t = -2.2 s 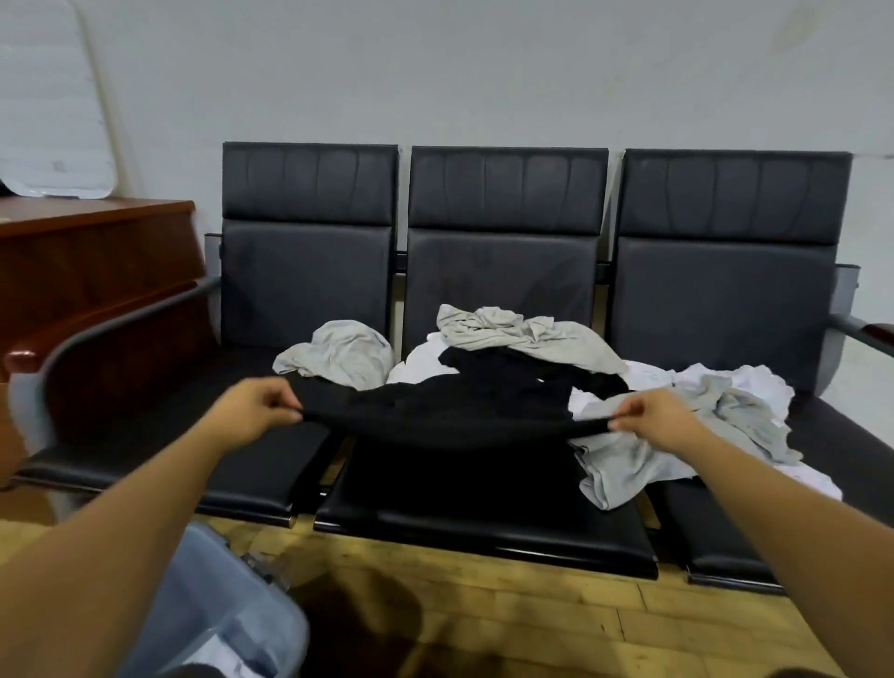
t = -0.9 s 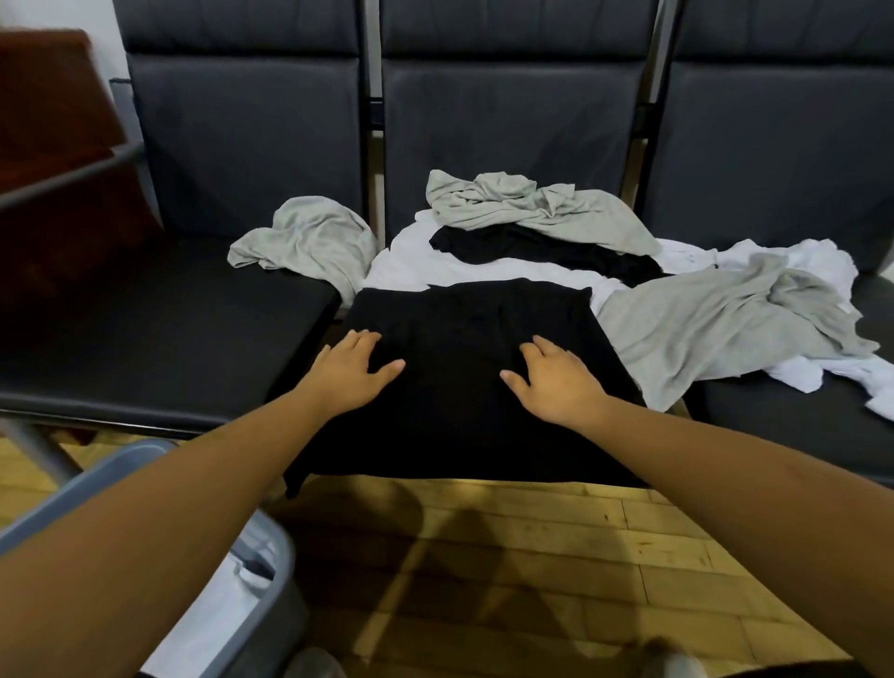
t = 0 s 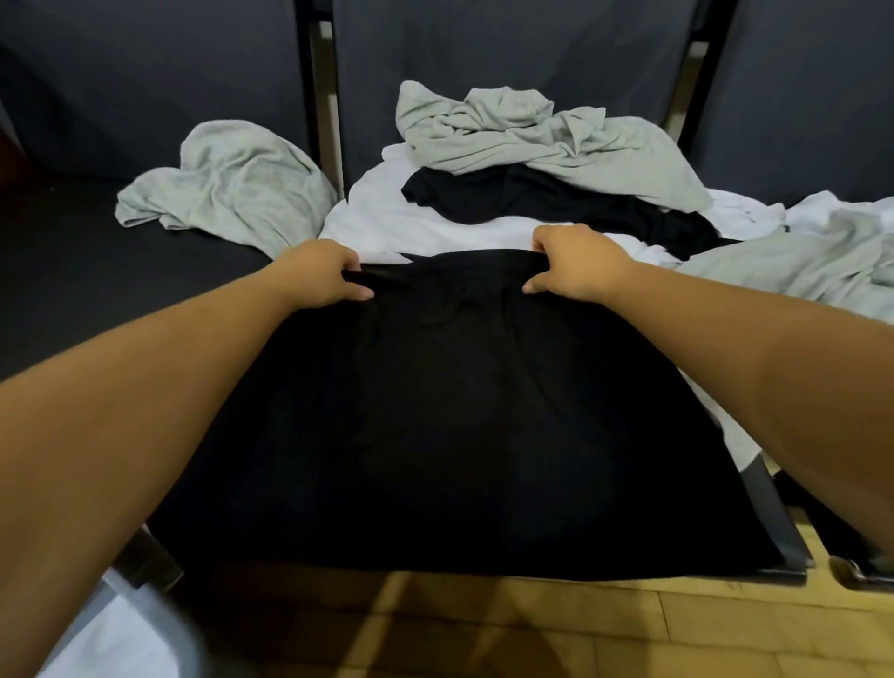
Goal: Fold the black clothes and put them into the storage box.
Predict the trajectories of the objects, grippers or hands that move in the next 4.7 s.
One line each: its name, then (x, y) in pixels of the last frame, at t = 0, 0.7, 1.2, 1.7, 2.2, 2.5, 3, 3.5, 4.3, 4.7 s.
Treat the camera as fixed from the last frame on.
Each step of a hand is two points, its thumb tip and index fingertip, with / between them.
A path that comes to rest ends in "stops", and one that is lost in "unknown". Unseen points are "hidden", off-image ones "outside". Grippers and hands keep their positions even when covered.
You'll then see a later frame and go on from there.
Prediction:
black T-shirt: (454, 412) (440, 363) (437, 348) (424, 399) (421, 385) (424, 377) (426, 386) (466, 389) (440, 388) (424, 424)
left hand: (370, 292)/(352, 280) (302, 198)/(286, 205) (279, 267)/(266, 266) (185, 450)/(194, 434) (169, 411)/(194, 392) (146, 334)/(168, 327) (158, 423)/(188, 403) (289, 440)/(301, 396) (286, 445)/(303, 411) (265, 500)/(276, 479)
right hand: (524, 288)/(539, 255) (572, 210)/(595, 211) (608, 236)/(615, 244) (648, 447)/(629, 422) (665, 364)/(656, 346) (667, 299)/(653, 296) (682, 412)/(646, 388) (682, 417)/(674, 401) (541, 447)/(526, 408) (588, 458)/(553, 429)

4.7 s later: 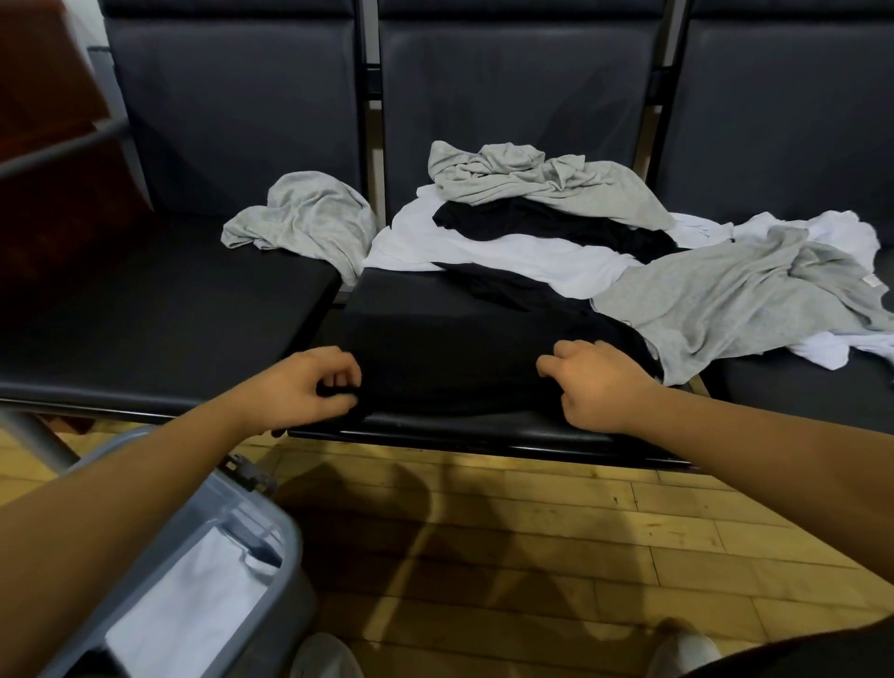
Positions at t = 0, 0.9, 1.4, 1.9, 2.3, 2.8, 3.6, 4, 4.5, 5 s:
black T-shirt: (454, 363) (455, 371) (390, 360) (424, 353) (464, 361) (462, 361) (152, 338) outside outside outside
left hand: (355, 405)/(360, 395) (340, 367)/(315, 368) (262, 333)/(264, 342) (443, 278)/(443, 278) (419, 304)/(423, 316) (405, 331)/(391, 336) (76, 334)/(127, 335) outside outside outside
right hand: (567, 389)/(543, 374) (494, 386)/(486, 354) (401, 393)/(402, 357) (503, 283)/(471, 323) (501, 341)/(509, 345) (530, 339)/(540, 357) (238, 256)/(248, 252) (27, 486)/(56, 462) (83, 654)/(108, 615) (47, 535)/(71, 546)

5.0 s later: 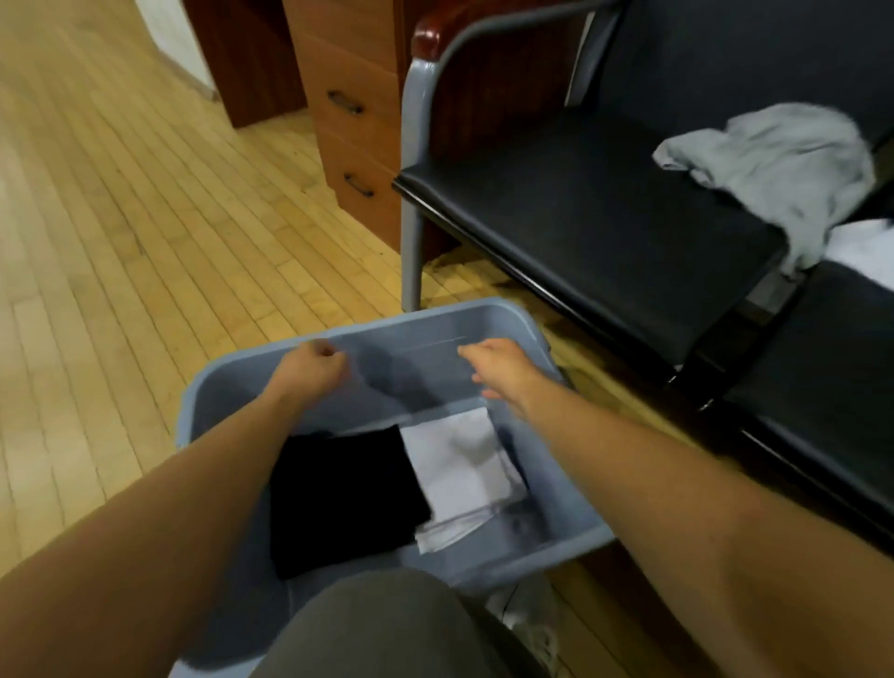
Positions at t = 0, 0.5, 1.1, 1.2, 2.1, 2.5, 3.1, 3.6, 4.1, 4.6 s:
white T-shirt: (863, 249) (863, 249) (863, 249) (863, 249) (863, 249) outside outside outside outside hidden
left hand: (339, 358)/(343, 377) (740, 180)/(750, 198) outside outside outside outside outside outside outside outside
right hand: (457, 348)/(461, 365) outside outside outside outside outside outside outside outside outside

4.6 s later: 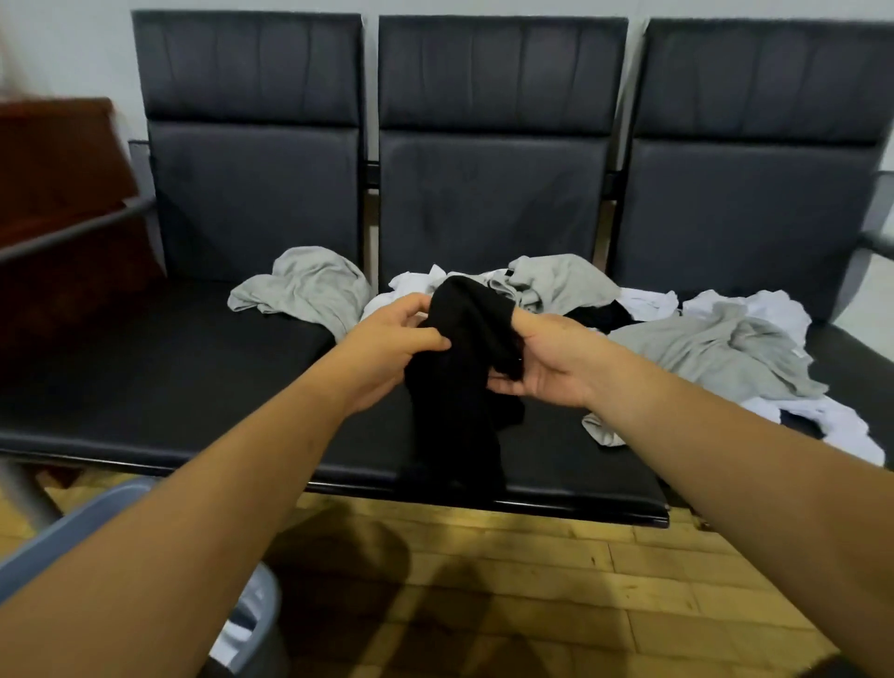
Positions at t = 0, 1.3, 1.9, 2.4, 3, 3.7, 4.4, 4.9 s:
black T-shirt with white label: (461, 384) (518, 455) (519, 478) (524, 423) (488, 318) (520, 379) (507, 456) (504, 408)
left hand: (443, 350)/(454, 326) (465, 375)/(464, 380) (460, 348)/(485, 338) (460, 424)/(450, 416) (442, 138)/(438, 144) (536, 219)/(531, 223) (492, 224)/(478, 231) (482, 367)/(488, 428)
right hand: (483, 309)/(468, 325) (593, 323)/(602, 335) (557, 336)/(543, 353) (568, 316)/(548, 315) (637, 154)/(642, 166) (536, 190)/(518, 200) (484, 295)/(462, 286) (522, 229)/(510, 241)

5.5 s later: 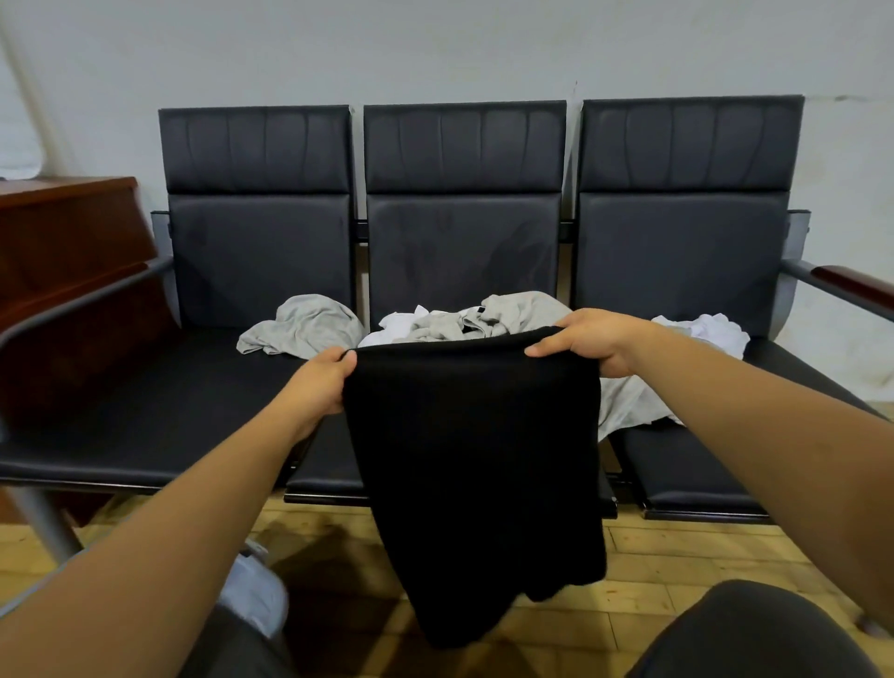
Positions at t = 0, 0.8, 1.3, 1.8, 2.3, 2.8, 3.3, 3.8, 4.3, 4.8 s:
black T-shirt with white label: (475, 475) (452, 456) (429, 433) (431, 440) (435, 444) (441, 384) (445, 329) (447, 425) (422, 396) (436, 339)
left hand: (356, 353)/(368, 364) (340, 364)/(351, 365) (314, 328)/(319, 323) (306, 328)/(315, 320) (300, 328)/(297, 313) (312, 268)/(318, 235) (306, 311)/(319, 285) (311, 497)/(320, 464) (271, 389)/(274, 377) (259, 214)/(263, 211)
right hand: (530, 357)/(530, 356) (576, 319)/(565, 314) (574, 327)/(564, 326) (569, 323)/(558, 323) (569, 317)/(565, 324) (555, 260)/(552, 247) (587, 272)/(585, 267) (587, 445)/(577, 457) (566, 374)/(564, 369) (581, 220)/(578, 219)

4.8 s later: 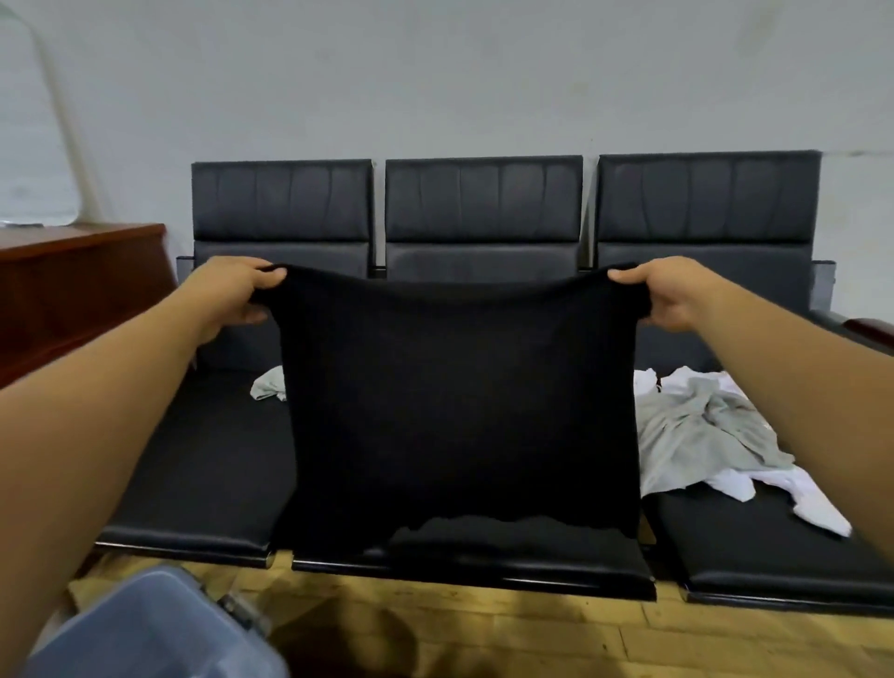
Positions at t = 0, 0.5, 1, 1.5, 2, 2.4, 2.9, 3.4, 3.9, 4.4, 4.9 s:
black T-shirt with white label: (458, 398) (438, 321) (452, 476) (454, 520) (451, 487) (450, 495) (448, 499) (431, 504) (400, 502) (441, 517) (447, 513)
left hand: (284, 272)/(288, 268) (284, 229)/(300, 229) (300, 457)/(311, 452) (310, 498)/(325, 500) (322, 434)/(327, 443) (340, 458)/(319, 475) (359, 490)/(331, 500) (335, 491)/(334, 494) (386, 435)/(389, 429) (410, 467)/(409, 472) (407, 476)/(386, 483)
right hand: (608, 279)/(604, 277) (606, 238)/(610, 232) (606, 447)/(589, 441) (595, 485)/(574, 485) (567, 430)/(563, 435) (568, 444)/(576, 445) (446, 514)/(451, 484) (430, 526)/(436, 494) (417, 461)/(404, 480) (466, 492)/(480, 493) (500, 493)/(511, 485)

